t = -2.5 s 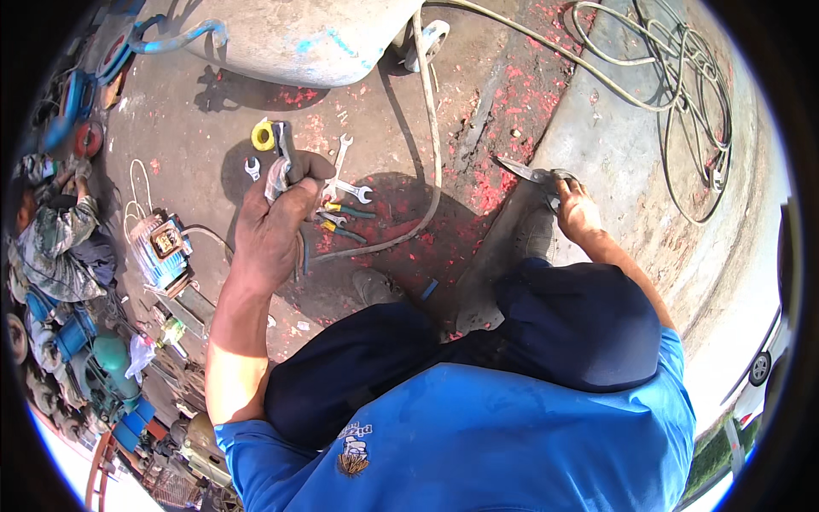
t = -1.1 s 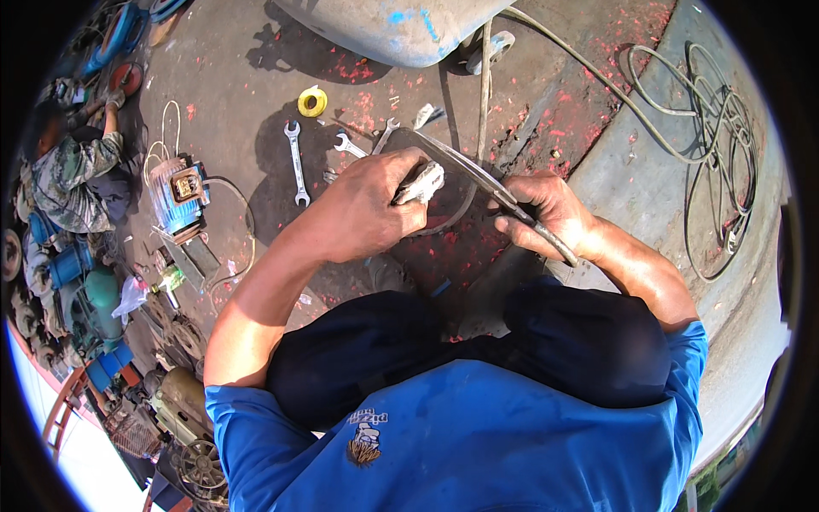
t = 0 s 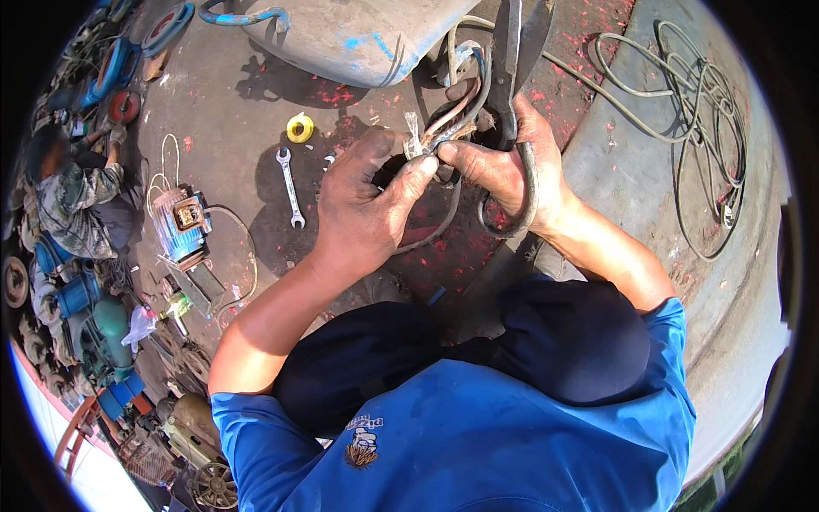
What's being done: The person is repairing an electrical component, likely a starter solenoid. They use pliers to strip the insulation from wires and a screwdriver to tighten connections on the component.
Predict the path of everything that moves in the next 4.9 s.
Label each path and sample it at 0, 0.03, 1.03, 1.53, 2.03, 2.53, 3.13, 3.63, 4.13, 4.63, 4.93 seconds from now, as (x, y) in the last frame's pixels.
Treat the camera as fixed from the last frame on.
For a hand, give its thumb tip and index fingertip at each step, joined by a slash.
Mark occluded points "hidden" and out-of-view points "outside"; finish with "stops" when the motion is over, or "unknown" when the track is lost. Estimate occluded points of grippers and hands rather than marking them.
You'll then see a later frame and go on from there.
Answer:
large metal scissors: (507, 109) (507, 108) (515, 110) (464, 134) (456, 140) (459, 189) (439, 214) (481, 164) (499, 134) (452, 120) (479, 95)
long grey electrical cable: (429, 143) (429, 142) (437, 157) (398, 174) (397, 172) (356, 194) (376, 228) (364, 184) (412, 184) (387, 160) (406, 157)
left hand: (426, 168)/(420, 154) (421, 163)/(417, 156) (421, 153)/(418, 165) (370, 136)/(363, 148) (390, 171)/(384, 151) (376, 214)/(363, 192) (387, 254)/(388, 220) (354, 170)/(370, 183) (401, 183)/(408, 178) (363, 126)/(380, 145) (387, 147)/(394, 160)
right hand: (444, 147)/(452, 101) (446, 147)/(453, 100) (451, 147)/(465, 95) (421, 189)/(425, 140) (403, 199)/(412, 149) (470, 210)/(457, 167) (456, 236)/(440, 198) (454, 197)/(452, 153) (438, 177)/(445, 120) (421, 169)/(427, 125) (435, 138)/(443, 95)

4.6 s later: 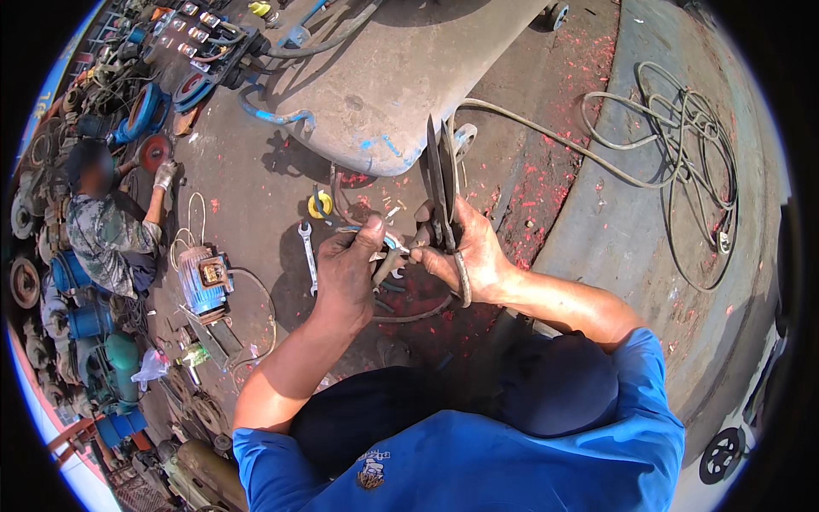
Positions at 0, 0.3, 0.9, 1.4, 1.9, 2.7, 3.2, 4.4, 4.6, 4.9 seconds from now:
large metal scissors: (445, 211) (466, 188) (428, 265) (445, 259) (435, 220) (479, 193) (500, 185) (448, 228) (454, 211) (467, 206)
long grey electrical cable: (394, 246) (409, 244) (368, 226) (380, 232) (403, 241) (418, 241) (401, 231) (397, 255) (400, 238) (396, 235)
left hand: (375, 219)/(389, 233) (394, 237)/(399, 246) (373, 244)/(376, 238) (388, 253)/(381, 247) (417, 274)/(405, 240) (408, 246)/(405, 244) (374, 223)/(385, 222) (387, 233)/(384, 229) (385, 235)/(377, 223) (382, 251)/(376, 230)
right hand: (422, 252)/(425, 216) (432, 227)/(437, 190) (424, 293)/(428, 265) (434, 284)/(438, 277) (425, 245)/(420, 203) (426, 235)/(434, 193) (457, 206)/(462, 167) (430, 261)/(438, 245) (432, 241)/(439, 237) (442, 221)/(442, 227)

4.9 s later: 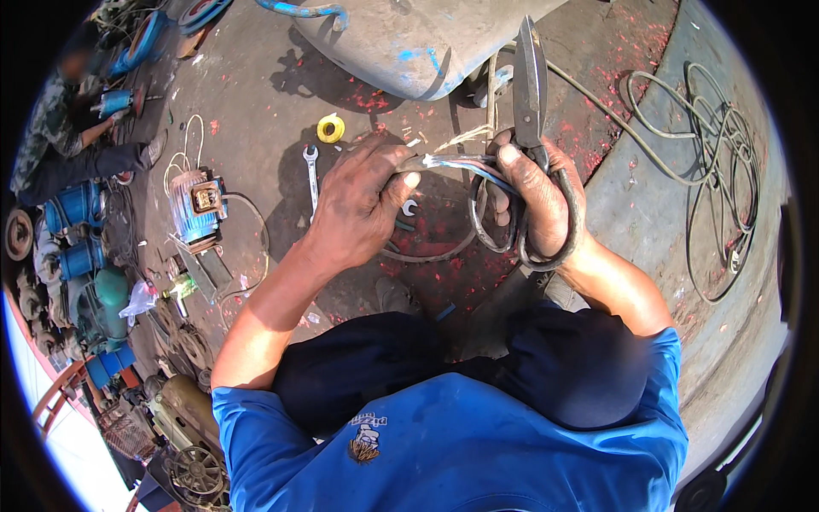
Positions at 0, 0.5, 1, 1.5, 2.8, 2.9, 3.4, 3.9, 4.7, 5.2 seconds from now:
large metal scissors: (530, 143) (474, 192) (517, 207) (502, 227) (507, 174) (524, 157) (547, 116) (515, 21) (373, 94) (314, 119)
long grey electrical cable: (435, 163) (419, 175) (387, 182) (389, 192) (412, 160) (416, 160) (433, 190) (333, 116) (155, 162) (152, 155)
left hand: (415, 179)/(409, 154) (450, 201)/(419, 168) (413, 232)/(389, 179) (411, 217)/(385, 198) (388, 142)/(398, 165) (394, 145)/(402, 161) (435, 209)/(429, 168) (317, 116)/(354, 158) (145, 137)/(179, 103) (157, 139)/(166, 111)
right hand: (498, 154)/(493, 162) (442, 226)/(445, 194) (501, 231)/(498, 198) (514, 244)/(495, 203) (463, 223)/(472, 165) (459, 217)/(476, 147) (471, 162)/(487, 106) (428, 73)/(451, 2) (353, 162)/(344, 71) (344, 181)/(335, 110)

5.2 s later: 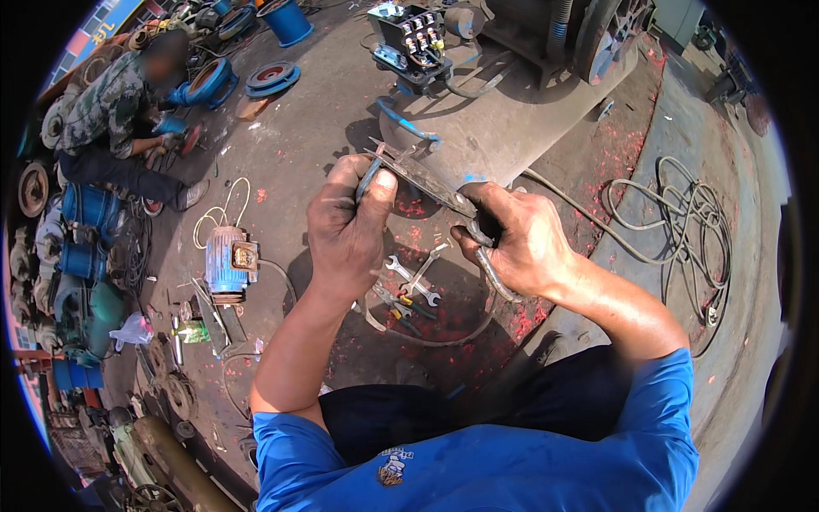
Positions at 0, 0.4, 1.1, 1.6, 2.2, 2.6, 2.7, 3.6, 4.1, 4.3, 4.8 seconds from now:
large metal scissors: (454, 205) (454, 203) (453, 212) (453, 212) (454, 201) (457, 215) (487, 171) (513, 162) (450, 213) (449, 217) (454, 211)
long grey electrical cable: (367, 186) (361, 180) (388, 192) (388, 184) (379, 187) (385, 188) (394, 196) (436, 197) (364, 179) (367, 183) (374, 179)
left hand: (386, 180)/(383, 167) (375, 177)/(378, 159) (436, 197)/(403, 185) (424, 181)/(398, 174) (408, 179)/(401, 179) (423, 189)/(385, 202) (430, 195)/(391, 210) (452, 208)/(438, 203) (380, 179)/(370, 170) (382, 184)/(369, 172) (387, 176)/(384, 171)
right hand: (463, 239)/(466, 203) (465, 238)/(462, 205) (452, 239)/(459, 216) (440, 239)/(444, 224) (450, 231)/(456, 203) (444, 222)/(451, 209) (462, 198)/(469, 191) (473, 199)/(480, 154) (439, 246)/(446, 215) (440, 248)/(445, 220) (455, 240)/(450, 217)

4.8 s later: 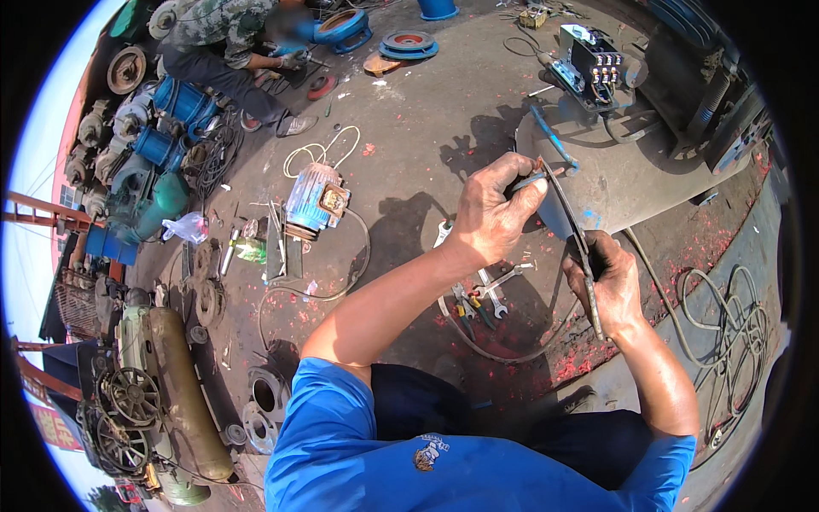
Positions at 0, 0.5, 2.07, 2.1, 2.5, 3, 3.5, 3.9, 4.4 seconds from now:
large metal scissors: (578, 241) (578, 241) (619, 230) (609, 233) (569, 250) (571, 249) (576, 246) (586, 230) (594, 339)
long grey electrical cable: (527, 182) (533, 188) (529, 178) (525, 174) (517, 176) (530, 189) (536, 188) (543, 221) (531, 190)
left hand: (542, 184)/(538, 178) (571, 217)/(547, 193) (536, 191)/(531, 187) (531, 185)/(526, 181) (523, 183)/(521, 176) (535, 191)/(530, 185) (551, 202)/(537, 199) (570, 232)/(537, 230) (537, 191)/(549, 195)
right hand: (570, 267)/(573, 244) (571, 262)/(572, 246) (582, 244)/(593, 229) (576, 251)/(585, 237) (551, 273)/(557, 261) (560, 271)/(562, 261) (567, 262)/(572, 250) (571, 242)/(572, 246) (602, 357)/(610, 339)

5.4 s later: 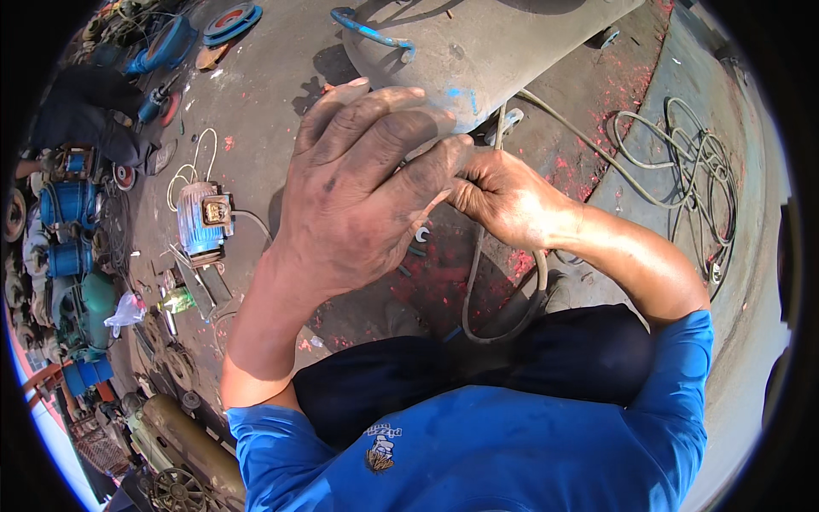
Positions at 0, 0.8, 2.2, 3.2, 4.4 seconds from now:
long grey electrical cable: (450, 186) (471, 149) (466, 152) (473, 166) (402, 59)
left hand: (398, 168)/(399, 127) (405, 168)/(419, 137) (452, 171)/(451, 138) (455, 165)/(456, 186) (371, 44)/(361, 73)
right hand: (438, 180)/(437, 188) (509, 170)/(517, 155) (484, 165)/(471, 155) (509, 183)/(500, 160) (432, 95)/(425, 72)

